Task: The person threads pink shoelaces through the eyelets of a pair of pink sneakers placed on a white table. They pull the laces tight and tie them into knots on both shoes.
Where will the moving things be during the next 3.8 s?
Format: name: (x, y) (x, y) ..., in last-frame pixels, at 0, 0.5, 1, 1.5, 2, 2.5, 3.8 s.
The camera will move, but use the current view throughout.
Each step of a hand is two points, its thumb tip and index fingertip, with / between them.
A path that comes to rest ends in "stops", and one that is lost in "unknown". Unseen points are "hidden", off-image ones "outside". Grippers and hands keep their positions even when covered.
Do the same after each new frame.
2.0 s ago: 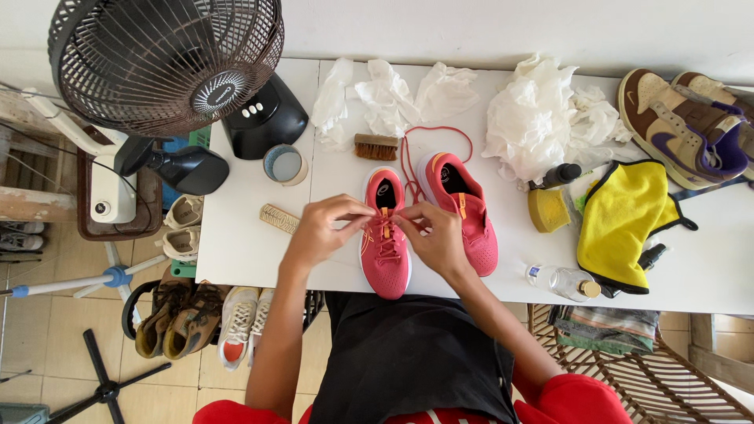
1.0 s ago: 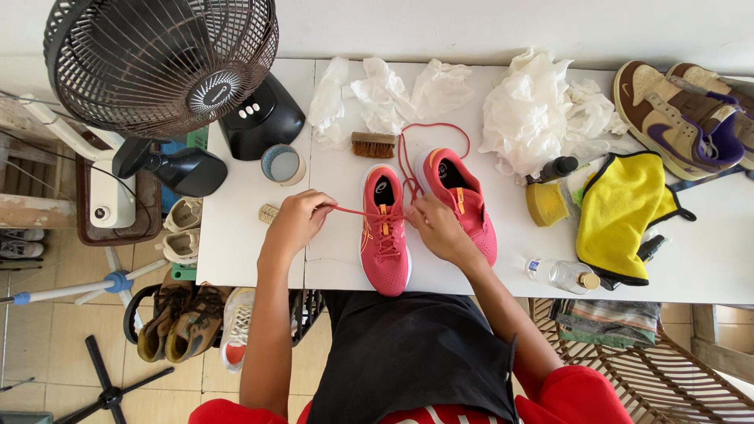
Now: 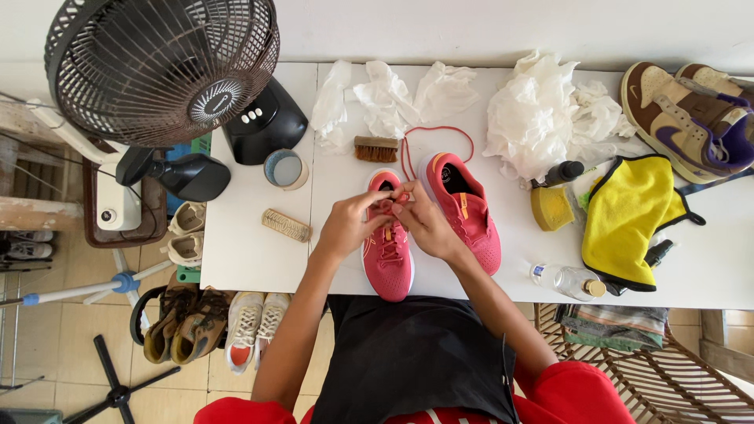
pink shoelace: (390, 214) (400, 214) (403, 220) (400, 214) (408, 217) (379, 207) (379, 207)
pink shoelace: (410, 144) (410, 144) (410, 144) (410, 144) (410, 144) (410, 144) (424, 239)
left hand: (393, 216)/(392, 194) (385, 214)/(390, 210) (395, 217)/(393, 208) (378, 198)/(379, 202) (355, 196)/(360, 202) (350, 209)/(359, 213) (404, 236)/(411, 236)
right hand: (397, 204)/(392, 194) (395, 204)/(388, 209) (388, 241)/(400, 210) (399, 224)/(408, 221) (417, 240)/(427, 241) (398, 259)/(412, 228) (442, 276)/(441, 277)

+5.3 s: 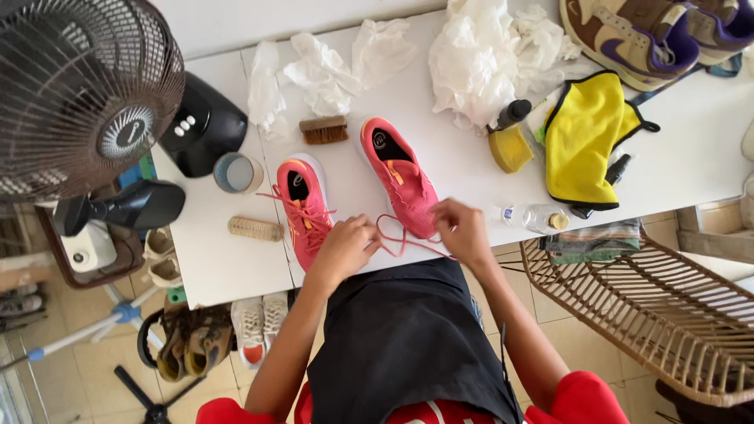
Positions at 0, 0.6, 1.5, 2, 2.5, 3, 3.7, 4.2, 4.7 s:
pink sneaker: (399, 178) (399, 178) (399, 178) (399, 178) (399, 178) (399, 178) (405, 162) stops
pink shoelace: (401, 239) (385, 226) (401, 230) (408, 235) (398, 234) (403, 236) (409, 233) stops
left hand: (380, 244)/(377, 245) (377, 218)/(367, 237) (390, 229)/(387, 234) (403, 231)/(398, 233) (398, 231)/(400, 237) (407, 220)/(403, 221) (420, 187)/(418, 186) (420, 188)/(419, 182) (417, 176)/(417, 176)
right hand: (441, 220)/(428, 210) (434, 215)/(430, 194) (420, 225)/(415, 212) (416, 224)/(411, 218) (418, 217)/(413, 208) (427, 204)/(428, 190) (436, 191)/(436, 187) (429, 186)/(427, 184) (420, 192)/(433, 180)

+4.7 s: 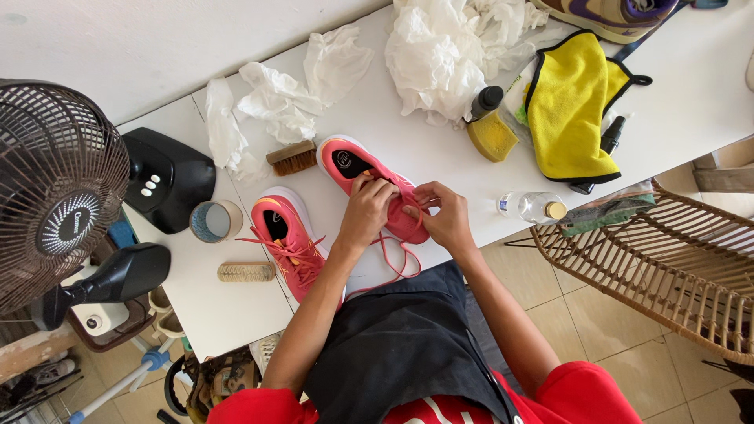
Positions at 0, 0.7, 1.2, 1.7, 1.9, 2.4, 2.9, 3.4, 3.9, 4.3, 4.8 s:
pink sneaker: (375, 186) (375, 189) (361, 195) (380, 207) (392, 210) (400, 203) (396, 199) stops
pink shoelace: (399, 256) (401, 258) (392, 256) (398, 263) (405, 267) (406, 260) (398, 243) (409, 252) (415, 245) stops
left hand: (396, 191)/(396, 192) (396, 193)/(396, 196) (371, 201)/(371, 199) (401, 219)/(397, 215) (406, 220)/(404, 223) (386, 224)/(385, 203) (396, 248)/(396, 251) (408, 258)/(408, 263) stops
right hand: (402, 209)/(413, 193) (403, 208)/(414, 195) (396, 211)/(403, 186) (409, 230)/(415, 195) (425, 231)/(434, 200) (425, 227)/(441, 199) (440, 226)/(454, 204) (424, 235)/(428, 233) (449, 218)/(454, 224) (427, 239)/(432, 242) (440, 226)/(440, 229)

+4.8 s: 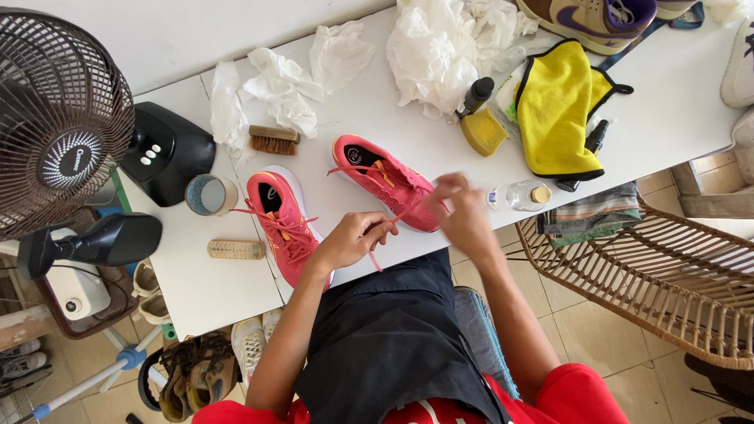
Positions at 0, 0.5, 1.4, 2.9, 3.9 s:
pink shoelace: (401, 216) (402, 212) (476, 178) (475, 176) (474, 183)
left hand: (391, 224)/(395, 236) (390, 219)/(393, 233) (396, 209)/(399, 219) (396, 214)/(393, 201) (390, 217)/(397, 220)
right hand: (429, 202)/(429, 205) (424, 198)/(427, 202) (396, 204)/(392, 186) (400, 207)/(404, 208) (393, 217)/(398, 217)

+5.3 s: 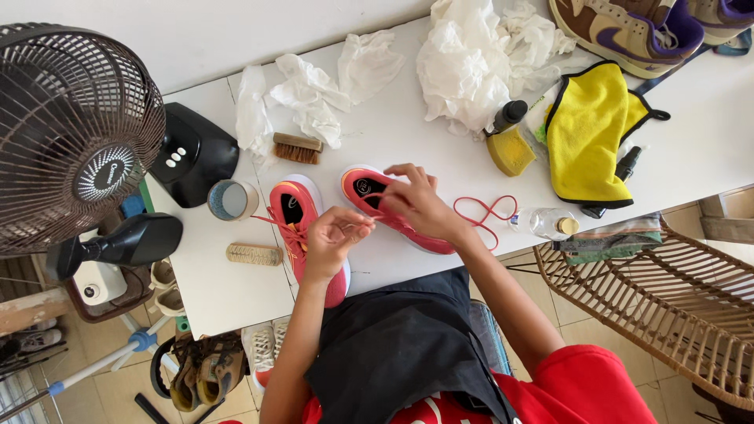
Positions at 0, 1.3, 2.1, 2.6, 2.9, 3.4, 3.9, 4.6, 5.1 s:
pink shoelace: (481, 214) (493, 213) (355, 228) (388, 274) (391, 275) (407, 275) (398, 280) (391, 279) (392, 277)
left hand: (370, 230)/(362, 218) (369, 202)/(368, 199) (282, 232)/(286, 232) (406, 236)/(410, 222) (424, 227)/(411, 240) (414, 255)/(396, 246) (412, 232)/(406, 231) (422, 231)/(416, 226) (419, 225)/(413, 225)
right hand: (386, 201)/(389, 204) (408, 256)/(428, 193) (420, 250)/(431, 208) (421, 253)/(435, 211) (423, 253)/(436, 215) (418, 253)/(434, 224) (426, 236)/(433, 235) (435, 223)/(430, 228) (433, 225)/(435, 232)

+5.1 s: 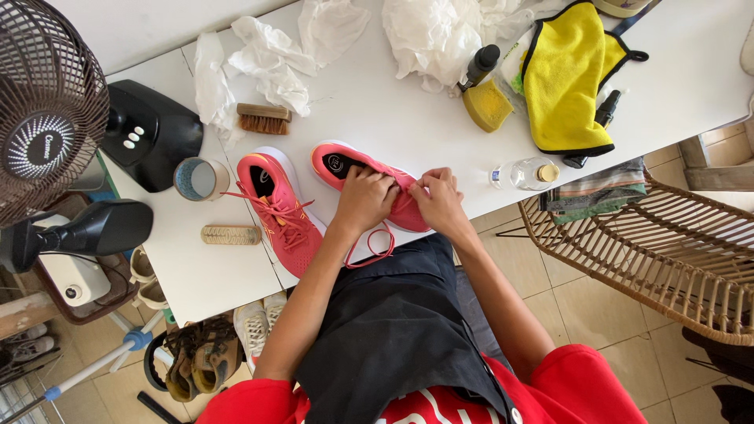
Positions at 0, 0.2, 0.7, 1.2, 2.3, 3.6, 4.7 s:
pink sneaker: (372, 185) (372, 186) (371, 184) (365, 184) (352, 166) outside outside
left hand: (398, 188)/(392, 190) (397, 188)/(389, 191) (380, 177)/(378, 183) (376, 182)/(379, 180) (363, 205)/(355, 205) unknown
right hand: (412, 187)/(414, 195) (415, 185)/(413, 197) (408, 202)/(415, 193) (404, 202)/(407, 186) (377, 204)/(381, 213) unknown

